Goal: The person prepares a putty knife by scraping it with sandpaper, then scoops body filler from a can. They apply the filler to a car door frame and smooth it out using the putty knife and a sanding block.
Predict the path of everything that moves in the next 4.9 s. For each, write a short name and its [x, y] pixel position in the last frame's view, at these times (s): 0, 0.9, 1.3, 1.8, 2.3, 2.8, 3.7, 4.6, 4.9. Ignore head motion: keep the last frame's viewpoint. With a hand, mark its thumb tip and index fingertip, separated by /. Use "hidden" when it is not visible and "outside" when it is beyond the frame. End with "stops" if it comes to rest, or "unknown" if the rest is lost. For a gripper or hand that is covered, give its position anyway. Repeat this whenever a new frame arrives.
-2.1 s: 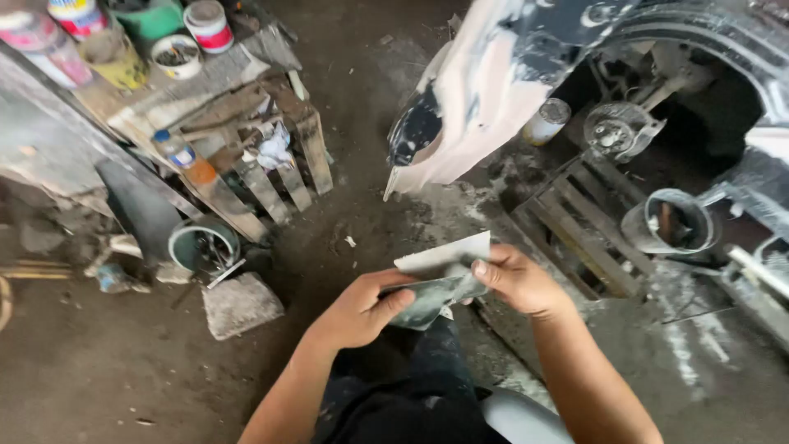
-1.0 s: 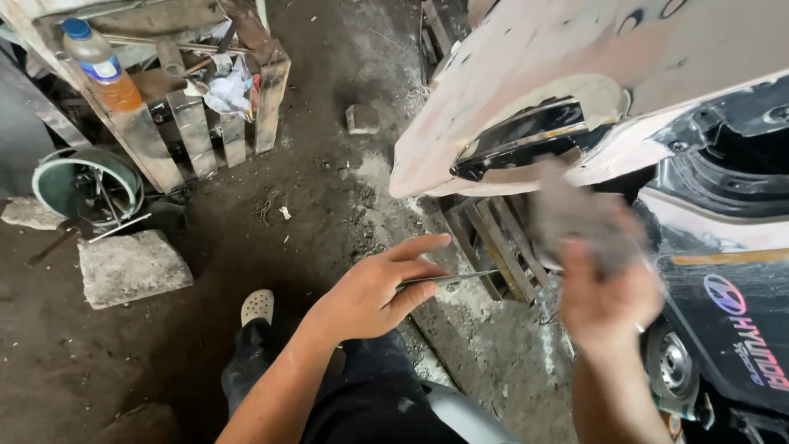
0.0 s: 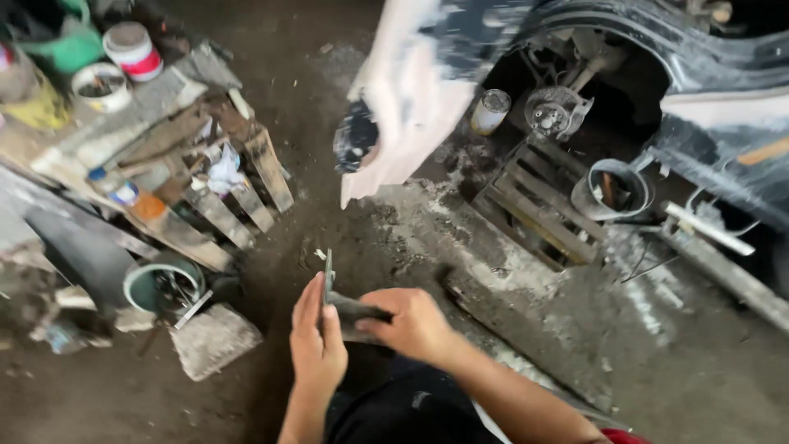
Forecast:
dark gray metal putty scraper: [328, 284] [313, 301] [350, 362] [293, 297] [278, 297] [303, 285] [303, 303] [362, 367] [313, 321]
light gray metal putty scraper: [356, 316] [335, 330] [365, 262] [352, 266] [354, 415] [319, 401] [323, 373] [378, 252] [383, 314]
left hand: [328, 306]/[316, 276] [292, 312]/[300, 278] [325, 332]/[321, 310] [258, 336]/[249, 292] [284, 269]/[312, 258] [309, 278]/[336, 260] [318, 285]/[346, 270] [348, 309]/[387, 302] [287, 288]/[335, 279]
right hand: [366, 331]/[366, 305] [341, 334]/[326, 305] [368, 275]/[361, 244] [358, 290]/[352, 256] [378, 421]/[350, 421] [347, 406]/[310, 404] [338, 384]/[304, 372] [394, 241]/[404, 192] [387, 316]/[370, 272]

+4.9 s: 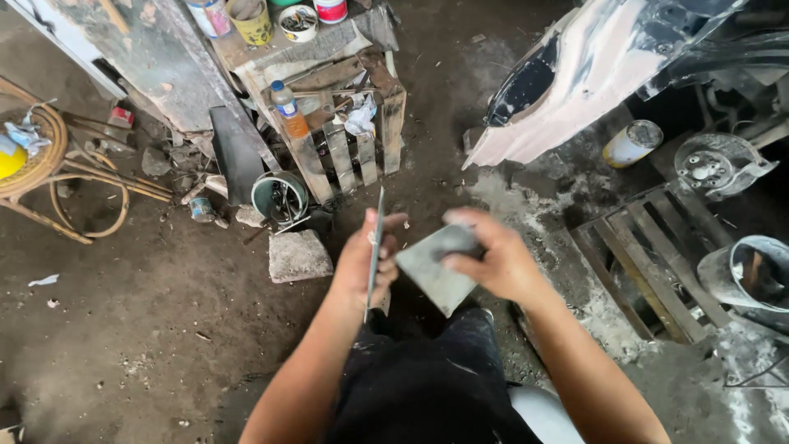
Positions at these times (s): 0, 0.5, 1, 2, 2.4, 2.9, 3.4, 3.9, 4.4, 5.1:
dark gray metal putty scraper: [375, 253] [345, 207] [421, 248] [431, 243] [391, 209] [335, 233] [394, 225] [399, 245] [365, 282] [331, 324]
light gray metal putty scraper: [440, 265] [487, 212] [456, 212] [480, 205] [437, 271] [437, 232] [424, 205] [424, 217] [401, 247] [372, 274]
left hand: [364, 215]/[405, 225] [332, 194]/[327, 195] [394, 240]/[401, 229] [399, 233]/[406, 222] [360, 204]/[366, 191] [344, 201]/[354, 202] [356, 187]/[382, 174] [357, 226]/[378, 203] [321, 271]/[348, 254] [278, 316]/[311, 287]
right hand: [442, 269]/[442, 223] [502, 212]/[511, 205] [474, 229]/[476, 197] [500, 222]/[513, 182] [449, 284]/[442, 259] [452, 260]/[444, 226] [439, 249]/[412, 217] [431, 261]/[414, 229] [404, 299]/[381, 270] [392, 318]/[356, 309]

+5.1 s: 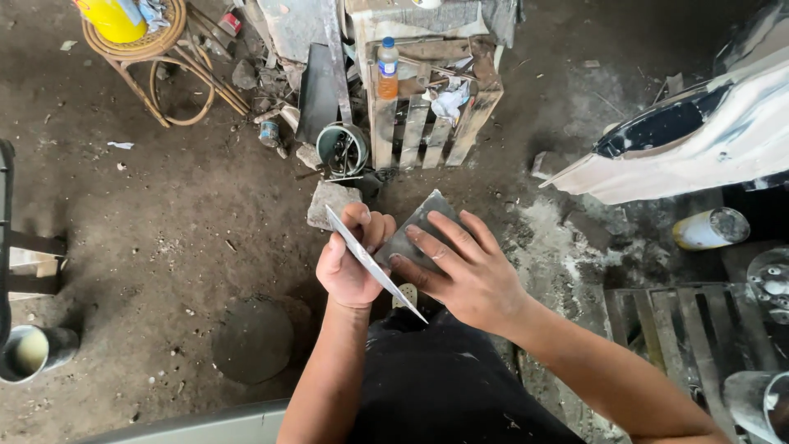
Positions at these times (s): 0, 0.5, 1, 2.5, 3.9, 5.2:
dark gray metal putty scraper: [370, 263] [351, 279] [369, 295] [429, 353] [381, 345] [379, 324]
light gray metal putty scraper: [420, 234] [448, 204] [419, 248] [469, 270] [447, 285] [444, 281]
left hand: [330, 238]/[364, 226] [324, 221]/[347, 239] [332, 233]/[357, 257] [390, 314]/[409, 316] [354, 274]/[378, 306] [386, 247]/[402, 284]
right hand: [423, 280]/[396, 259] [454, 243]/[421, 224] [428, 294]/[402, 270] [481, 277]/[479, 254] [465, 282]/[463, 257] [457, 285]/[456, 257]

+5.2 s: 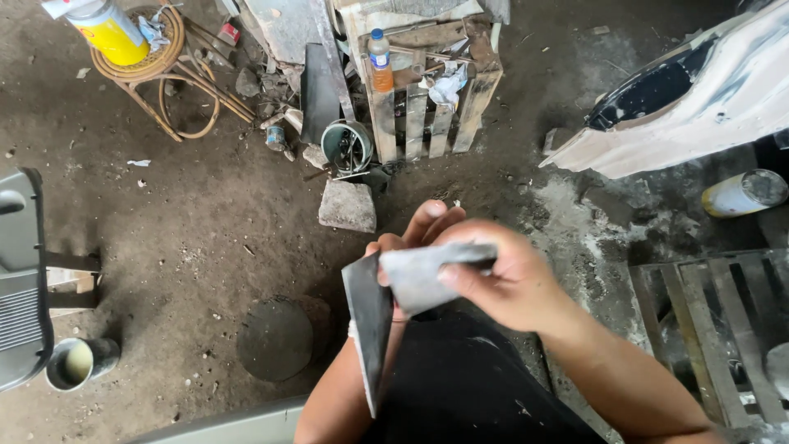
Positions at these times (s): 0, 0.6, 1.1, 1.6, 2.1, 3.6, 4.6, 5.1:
dark gray metal putty scraper: [369, 321] [367, 314] [367, 309] [368, 309] [373, 313] [390, 204] [398, 215] [388, 253]
light gray metal putty scraper: [429, 274] [432, 262] [432, 268] [445, 251] [434, 262] [453, 216] [440, 260] [436, 275]
left hand: [371, 244]/[391, 279] [365, 242]/[380, 281] [372, 235]/[383, 274] [365, 236]/[380, 276] [370, 239]/[385, 279] [355, 200]/[366, 184] [394, 227]/[398, 224] [383, 245]/[382, 230]
right hand: [443, 276]/[440, 248] [447, 261]/[444, 238] [444, 265]/[441, 246] [458, 248]/[457, 225] [449, 257]/[447, 236] [466, 246]/[462, 211] [412, 263]/[406, 231] [442, 263]/[443, 235]

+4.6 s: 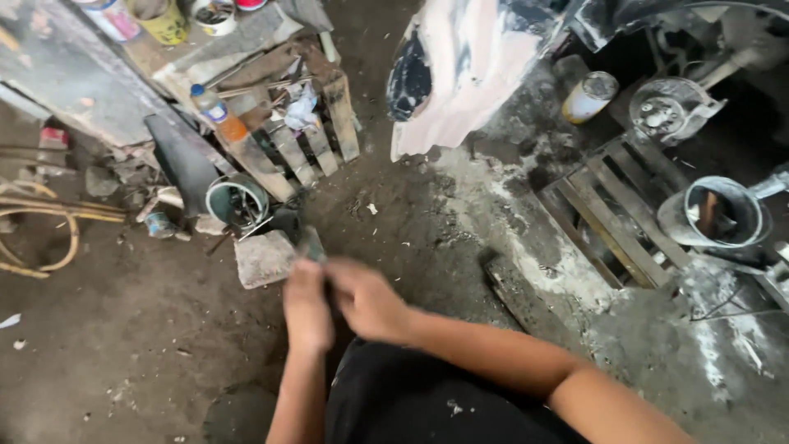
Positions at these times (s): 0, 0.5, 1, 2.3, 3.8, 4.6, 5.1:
dark gray metal putty scraper: [312, 249] [319, 289] [360, 294] [357, 209] [356, 270] [418, 232] [437, 182]
light gray metal putty scraper: [364, 279] [370, 293] [372, 327] [312, 206] [323, 255] [395, 238] [419, 166]
left hand: [311, 264]/[318, 257] [310, 284]/[304, 269] [343, 278]/[340, 284] [382, 304]/[407, 300] [337, 268]/[305, 227] [418, 236]/[400, 198] [420, 165]/[429, 151]
right hand: [341, 292]/[321, 265] [371, 279]/[363, 251] [366, 292]/[357, 282] [382, 219]/[367, 227] [363, 263]/[352, 255] [428, 233]/[405, 230] [447, 161]/[443, 157]

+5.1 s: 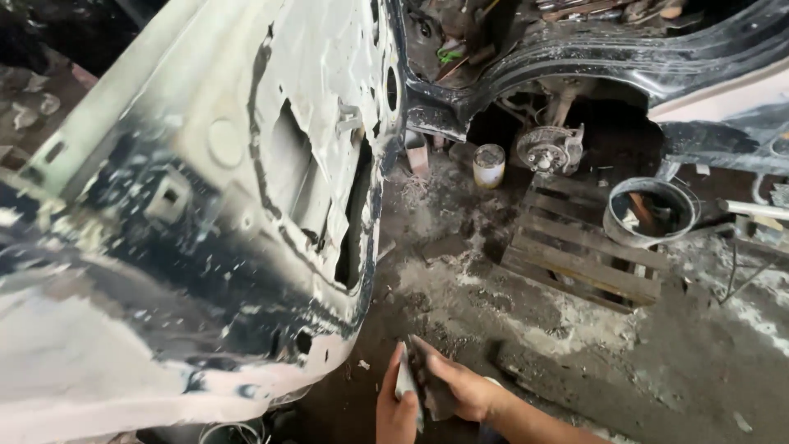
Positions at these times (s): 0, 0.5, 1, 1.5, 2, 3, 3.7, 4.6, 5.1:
dark gray metal putty scraper: [432, 380] [400, 377] [482, 350] [531, 341] [508, 364] [516, 330] [485, 370] [491, 353] [544, 290]
light gray metal putty scraper: [406, 382] [375, 355] [445, 324] [450, 339] [463, 327] [428, 361] [449, 342] [459, 344] [499, 370]
left hand: [408, 396]/[402, 348] [354, 364]/[372, 342] [429, 325]/[444, 313] [435, 329]/[442, 327] [441, 325]/[470, 321] [408, 358]/[415, 353] [427, 346]/[449, 325] [458, 347]/[458, 328] [496, 366]/[501, 353]
right hand: [427, 360]/[417, 340] [402, 379]/[388, 353] [483, 357]/[474, 331] [529, 351]/[518, 317] [512, 370]/[504, 334] [521, 352]/[511, 314] [482, 377]/[470, 346] [489, 348]/[478, 322] [557, 282]/[560, 263]

